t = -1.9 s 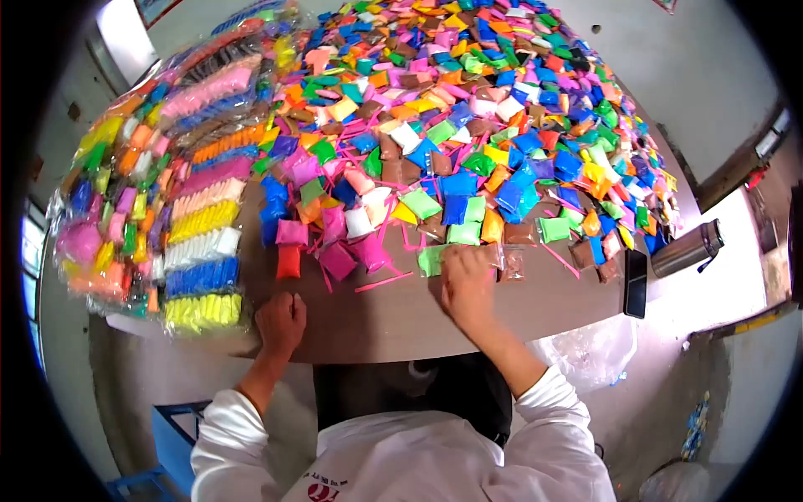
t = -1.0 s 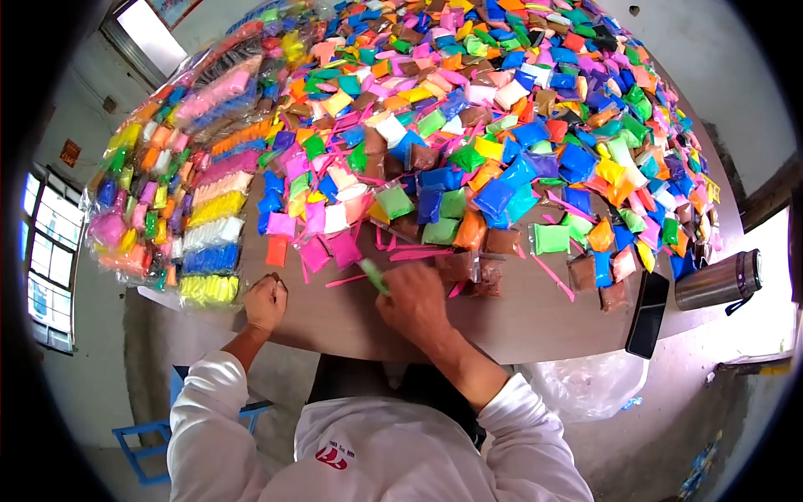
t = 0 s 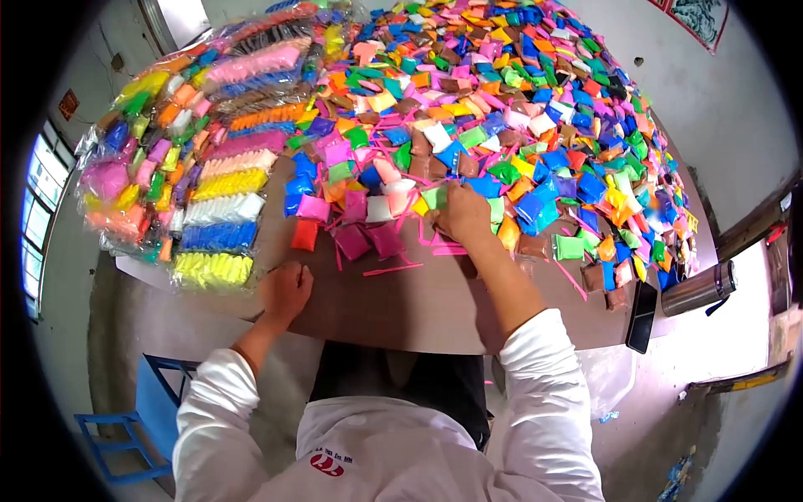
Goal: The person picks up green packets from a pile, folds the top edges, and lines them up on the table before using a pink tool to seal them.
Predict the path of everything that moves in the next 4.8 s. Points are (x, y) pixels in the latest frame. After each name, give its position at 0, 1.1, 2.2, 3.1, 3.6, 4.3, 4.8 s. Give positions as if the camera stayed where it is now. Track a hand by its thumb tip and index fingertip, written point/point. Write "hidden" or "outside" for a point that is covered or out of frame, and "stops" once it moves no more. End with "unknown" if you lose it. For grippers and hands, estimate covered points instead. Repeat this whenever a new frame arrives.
light green packet: (434, 197) (390, 287) (393, 295) (388, 314) (385, 307) (387, 302) (384, 299)
left hand: (306, 269)/(297, 280) (386, 294)/(376, 306) (384, 301)/(376, 312) (391, 316)/(383, 313) (381, 305)/(374, 317) (372, 298)/(370, 314) (370, 296)/(374, 311)
right hand: (432, 213)/(449, 193) (392, 293)/(401, 297) (395, 286)/(390, 287) (392, 303)/(385, 299) (395, 297)/(386, 299) (385, 320)/(387, 314) (408, 299)/(396, 315)

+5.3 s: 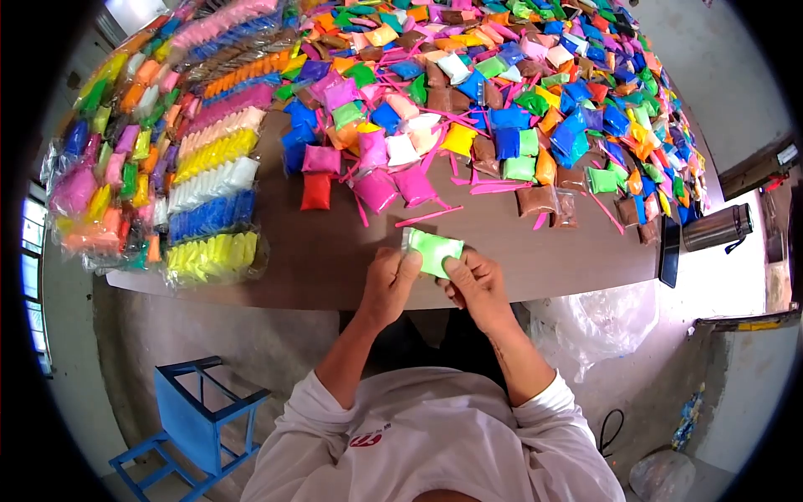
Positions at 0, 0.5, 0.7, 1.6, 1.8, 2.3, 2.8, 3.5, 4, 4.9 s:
light green packet: (433, 252) (439, 259) (444, 274) (307, 250) (303, 247) stops
light green packet: (346, 114) (346, 114) (346, 114) (346, 114) (346, 114) (346, 114) (344, 115) (425, 230) (402, 265) (411, 274)
left hand: (420, 255)/(420, 269) (431, 260)/(414, 274) (434, 265)/(414, 281) (422, 305)/(416, 305) (421, 306)/(415, 304) (424, 306)/(419, 297) (425, 300)/(405, 316) (412, 287)/(405, 296) (402, 275)/(404, 286) (409, 286)/(412, 295)
right hand: (446, 261)/(445, 271) (444, 254)/(442, 252) (448, 267)/(447, 263) (309, 247)/(322, 255) (312, 245)/(323, 251) (303, 249)/(302, 234) (354, 118)/(344, 102) (423, 220)/(419, 222) (420, 274)/(414, 280) (430, 269)/(418, 266)

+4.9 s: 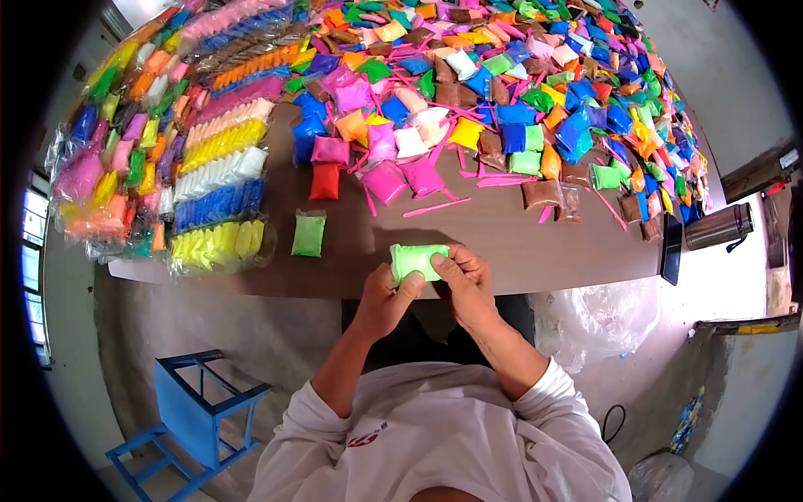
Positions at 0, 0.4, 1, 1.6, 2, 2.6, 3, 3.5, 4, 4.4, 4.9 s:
light green packet: (418, 262) (420, 258) (416, 255) (422, 265) (432, 280) (341, 237) stops
light green packet: (524, 162) (524, 162) (524, 162) (524, 162) (524, 162) (524, 162) (524, 162) (524, 162) (520, 162) (532, 155) (451, 271)
left hand: (416, 273)/(419, 283) (420, 268)/(425, 282) (409, 264)/(415, 283) (421, 272)/(418, 286) (429, 288)/(417, 296) (432, 293)/(423, 296) (432, 294)/(426, 290) (431, 292)/(427, 292) (439, 289)/(424, 301) (440, 286)/(423, 299) (441, 286)/(424, 292)
right hand: (438, 257)/(426, 254) (435, 260)/(427, 262) (481, 228)/(445, 256) (433, 255)/(428, 240) (434, 273)/(442, 271) (345, 231)/(351, 207) (344, 235)/(349, 211) (341, 237)/(344, 222) (522, 164)/(522, 149) (540, 166)/(540, 158) (466, 271)/(453, 260)

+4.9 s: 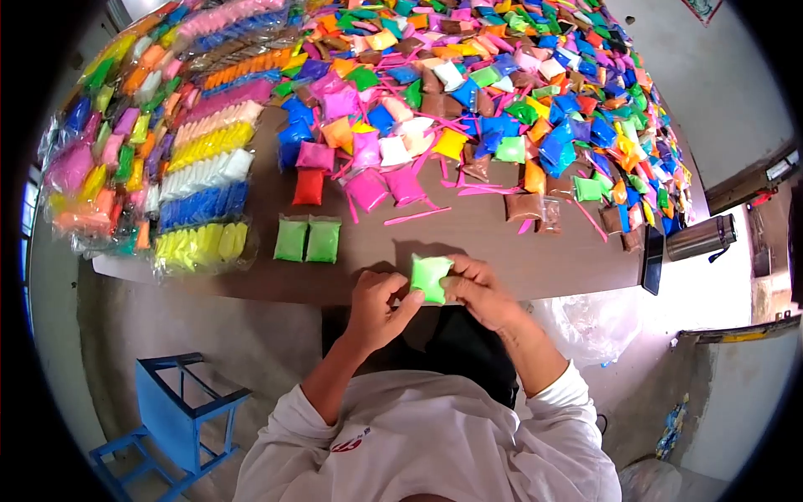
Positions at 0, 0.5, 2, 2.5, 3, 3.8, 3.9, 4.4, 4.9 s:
light green packet: (322, 240) (322, 240) (317, 242) (412, 272) (401, 287) stops
light green packet: (430, 279) (423, 279) hidden (361, 241) stops
left hand: (421, 293)/(404, 299) (417, 292)/(394, 301) (416, 299)/(404, 301) (417, 300)/(404, 300) (402, 284)/(401, 299) (398, 278)/(404, 294) (398, 279)/(402, 296) (403, 284)/(406, 292) (409, 284)/(412, 287)
right hand: (445, 278)/(432, 267) (423, 280)/(416, 276) (319, 242)/(323, 212) (429, 255)/(429, 257) (432, 286)/(422, 286) (434, 278)/(422, 278) stops

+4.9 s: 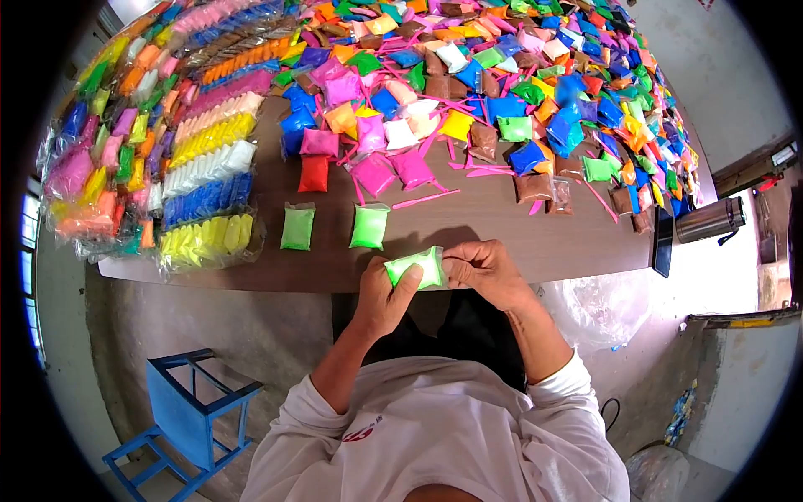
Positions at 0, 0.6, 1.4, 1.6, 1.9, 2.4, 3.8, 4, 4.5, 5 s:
light green packet: (417, 270) (419, 271) (421, 272) (423, 271) (414, 262) (411, 263) (433, 262) (415, 256) (416, 258) (390, 196)
left hand: (420, 269)/(423, 272) (424, 270)/(427, 275) (428, 273)/(420, 277) (429, 275)/(420, 277) (416, 264)/(419, 271) (408, 259)/(416, 272) (426, 263)/(426, 277) (408, 255)/(422, 271) (417, 260)/(423, 271) (441, 275)/(423, 287)
right hand: (444, 264)/(436, 264) (450, 279)/(435, 277) (448, 284)/(447, 292) (460, 286)/(459, 289) (474, 254)/(466, 254) (459, 271)/(462, 258) (466, 255)/(464, 270) (514, 236)/(513, 267) (446, 265)/(444, 268) (421, 191)/(418, 182)

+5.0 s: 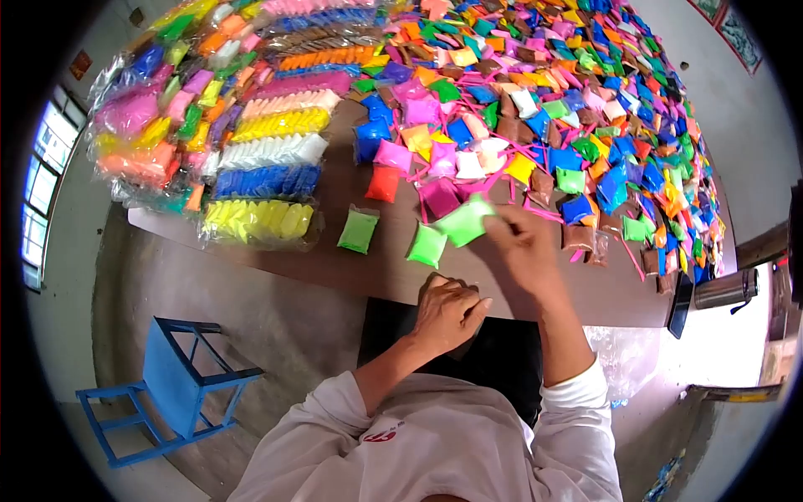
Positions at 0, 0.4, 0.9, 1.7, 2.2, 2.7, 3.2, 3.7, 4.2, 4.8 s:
light green packet: (464, 221) (388, 237) stops
light green packet: (570, 181) (570, 181) (570, 181) (569, 179) (545, 229) (486, 285) (484, 284) (487, 286) (488, 288) (476, 277)
left hand: (489, 300)/(470, 309) (482, 306)/(481, 299) (481, 307)/(483, 299) (486, 302)/(468, 313) (493, 301)/(472, 307) (489, 303)/(470, 305) (488, 303)/(472, 303) (486, 304)/(469, 303) (489, 304)/(473, 301) (477, 290)/(467, 305)
right hand: (490, 222)/(487, 214) (400, 228)/(405, 214) (423, 247)/(424, 228) (577, 182)/(579, 167) (544, 237)/(542, 215) (490, 286)/(481, 282) (486, 278)/(480, 273) (486, 278)/(481, 270) (485, 276)/(480, 270) (507, 289)/(505, 265)

